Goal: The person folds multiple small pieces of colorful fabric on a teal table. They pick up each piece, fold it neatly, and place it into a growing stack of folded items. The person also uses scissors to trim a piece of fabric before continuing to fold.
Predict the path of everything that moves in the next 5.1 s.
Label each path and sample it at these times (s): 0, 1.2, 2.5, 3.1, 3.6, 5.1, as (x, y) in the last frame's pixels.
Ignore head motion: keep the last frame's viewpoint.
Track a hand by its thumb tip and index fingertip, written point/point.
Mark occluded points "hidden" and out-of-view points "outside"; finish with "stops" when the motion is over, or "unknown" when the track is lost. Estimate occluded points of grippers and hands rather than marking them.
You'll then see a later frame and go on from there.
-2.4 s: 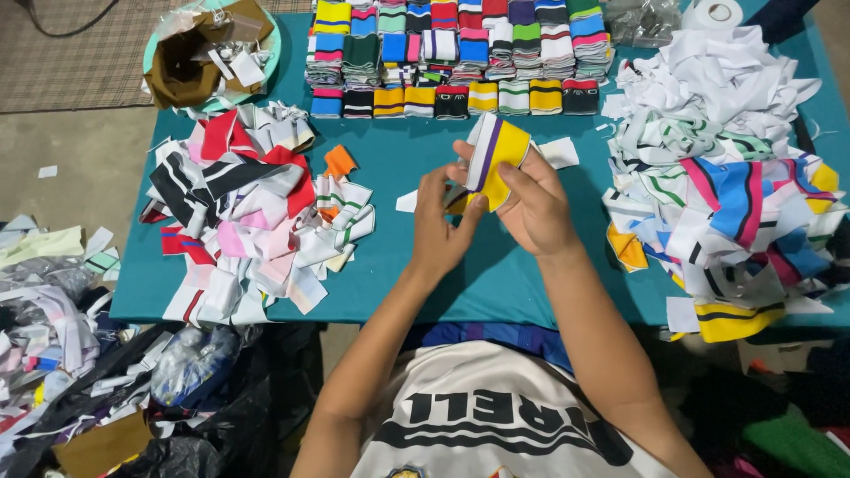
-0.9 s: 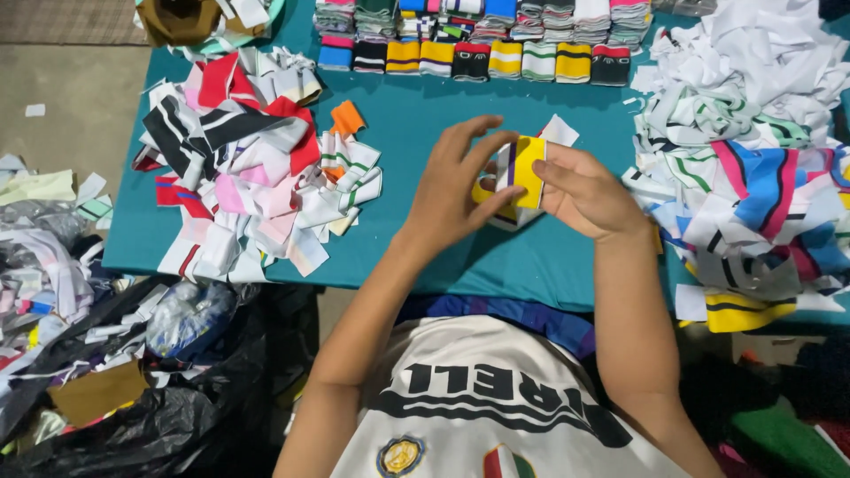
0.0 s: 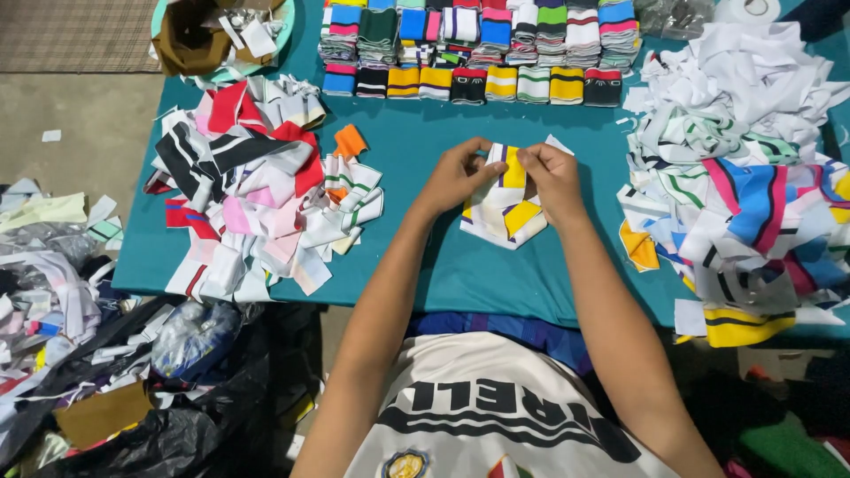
thread snips with red and green handles: hidden hidden (514, 178) (518, 189) (538, 181) (622, 146)
left hand: (503, 166)/(497, 158) (501, 166)/(503, 165) (475, 143)/(481, 150) (460, 134)/(468, 148) (462, 134)/(470, 147) (474, 137)/(481, 140)
right hand: (519, 146)/(515, 162) (515, 158)/(508, 170) (536, 141)/(526, 146) (528, 188)/(523, 185) (556, 161)/(545, 163) (502, 187)/(500, 182)

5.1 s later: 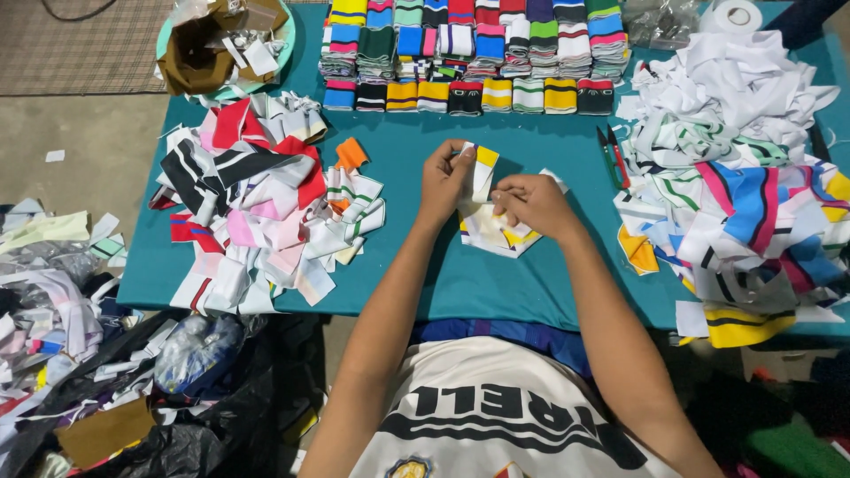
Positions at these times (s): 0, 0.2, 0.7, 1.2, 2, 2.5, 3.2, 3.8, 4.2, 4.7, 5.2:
left hand: (468, 148)/(475, 150) (470, 149)/(475, 151) (477, 147)/(485, 154) (482, 149)/(488, 155) (486, 159)/(490, 161) (488, 156)/(490, 157) (486, 154)/(488, 151) (495, 164)/(495, 158) (471, 162)/(488, 158) (494, 167)/(494, 156) (496, 166)/(495, 162)
right hand: (497, 195)/(495, 191) (509, 170)/(503, 173) (493, 163)/(497, 146) (506, 153)/(502, 159) (499, 162)/(491, 168) (500, 161)/(491, 168) (494, 162)/(491, 165) (500, 162)/(498, 162) (509, 166)/(497, 162) (500, 163)/(495, 159) (504, 154)/(501, 160)

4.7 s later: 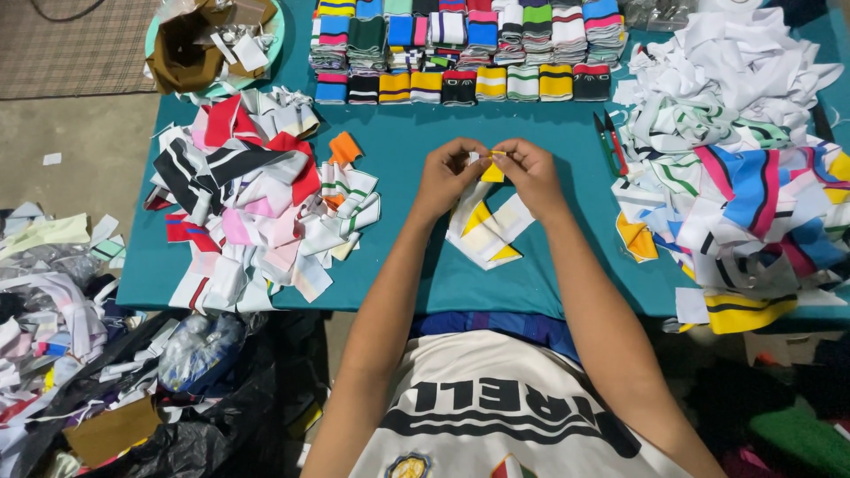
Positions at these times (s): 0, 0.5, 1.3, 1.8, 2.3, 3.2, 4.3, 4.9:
right hand: (495, 156)/(490, 151) (499, 147)/(495, 152) (492, 151)/(492, 155) (492, 154)/(491, 158) (490, 162)/(490, 170) (491, 154)/(486, 167) (488, 160)/(488, 154) (510, 153)/(497, 150)

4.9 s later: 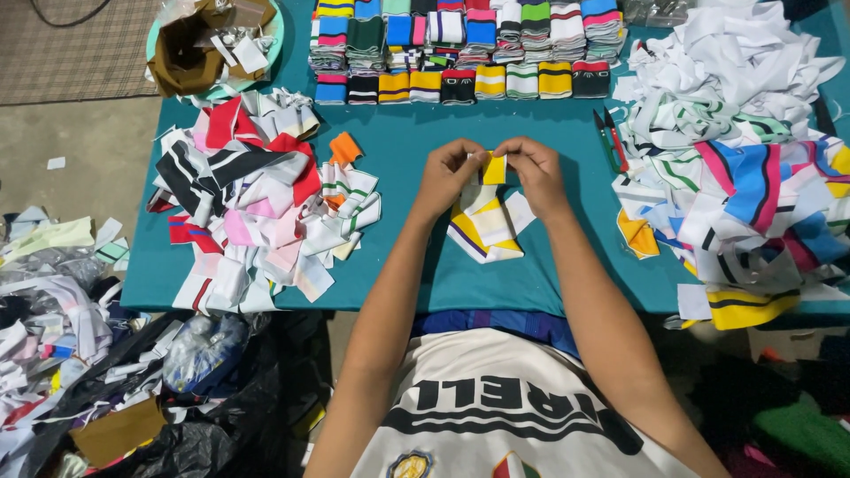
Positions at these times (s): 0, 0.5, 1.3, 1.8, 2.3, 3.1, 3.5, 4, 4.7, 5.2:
yellow and white fabric strip with purple stripe: (486, 208) (488, 203) (520, 186) (492, 194) (489, 195) (489, 195) (492, 190) (487, 200) (492, 189) (493, 185)
left hand: (482, 154)/(493, 150) (489, 157)/(485, 129) (481, 146)/(476, 159) (488, 140)/(494, 148) (492, 150)/(499, 145) (486, 149)/(492, 147) (489, 152)/(491, 150) (470, 151)/(484, 149) (488, 155)/(484, 128) (490, 156)/(490, 155)
right hand: (509, 152)/(496, 150) (497, 152)/(497, 148) (561, 108)/(564, 108) (499, 139)/(501, 126) (505, 139)/(487, 141) (500, 146)/(498, 151) (492, 151)/(493, 154) (506, 160)/(496, 154) (496, 147)/(491, 150) (501, 139)/(499, 143)

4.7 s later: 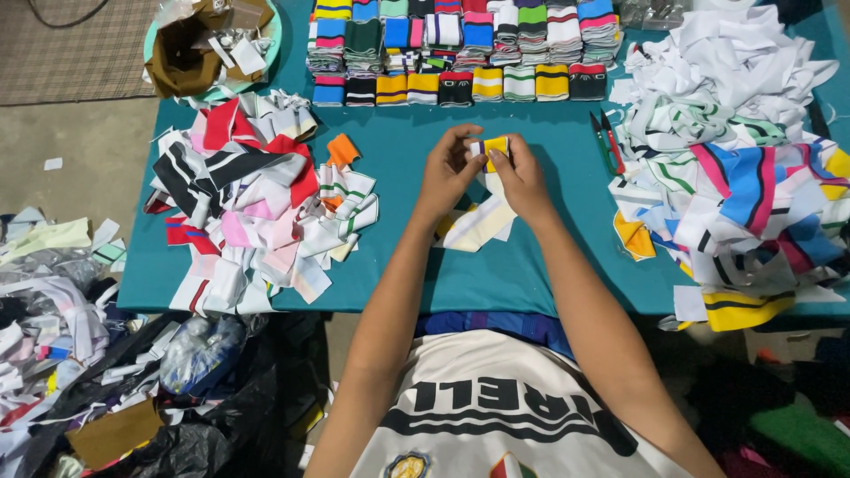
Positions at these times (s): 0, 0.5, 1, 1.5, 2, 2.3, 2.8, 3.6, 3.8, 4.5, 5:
yellow and white fabric strip with purple stripe: (490, 189) (492, 185) (491, 184) (490, 188) (486, 177) (483, 178) (482, 180) (520, 154) (499, 160) (484, 173) (483, 167)
left hand: (487, 155)/(483, 128) (489, 156)/(488, 155) (477, 152)/(487, 149) (490, 154)/(489, 141) (489, 153)/(488, 149) (475, 153)/(483, 143) (489, 152)/(487, 137) (463, 136)/(458, 146) (478, 145)/(471, 122) (480, 148)/(486, 144) (486, 149)/(488, 142)
right hand: (494, 147)/(489, 150) (499, 139)/(497, 143) (499, 148)/(494, 144) (500, 146)/(496, 129) (501, 141)/(495, 140) (501, 149)/(497, 143) (493, 149)/(490, 137) (579, 114)/(585, 112) (521, 133)/(525, 128) (491, 147)/(488, 141) (488, 153)/(487, 146)

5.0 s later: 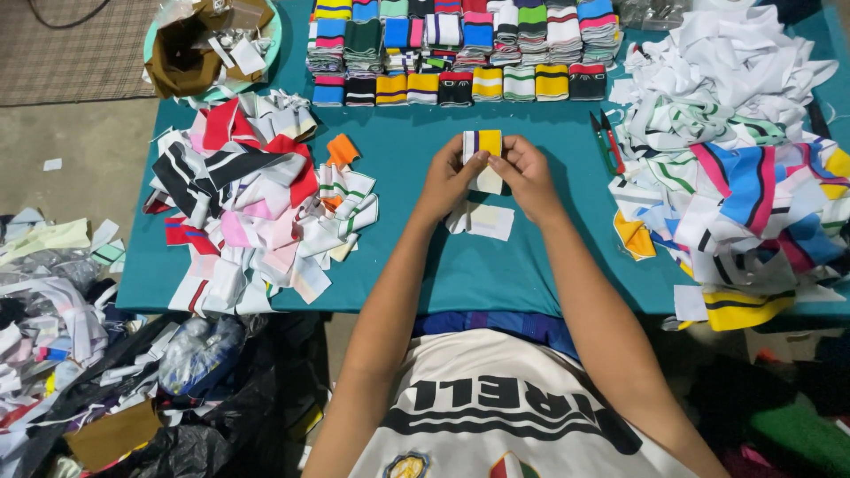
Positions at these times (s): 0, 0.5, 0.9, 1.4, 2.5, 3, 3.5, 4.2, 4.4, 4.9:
yellow and white fabric strip with purple stripe: (483, 170) (486, 178) (485, 177) (488, 169) (473, 147) (466, 175) (478, 167) (480, 182) (480, 179) (485, 171)
left hand: (487, 151)/(488, 145) (468, 160)/(490, 151) (490, 156)/(488, 141) (488, 152)/(489, 149) (386, 123)/(389, 122) (441, 129)/(441, 126) (475, 150)/(475, 140) (476, 156)/(480, 143) (473, 154)/(479, 140) (481, 152)/(483, 144)
right hand: (488, 155)/(487, 148) (510, 152)/(502, 146) (496, 149)/(490, 147) (497, 152)/(494, 149) (590, 172)/(555, 112) (457, 155)/(461, 131) (481, 147)/(480, 135) (486, 145)/(485, 113) (490, 143)/(485, 115) (495, 137)/(491, 142)

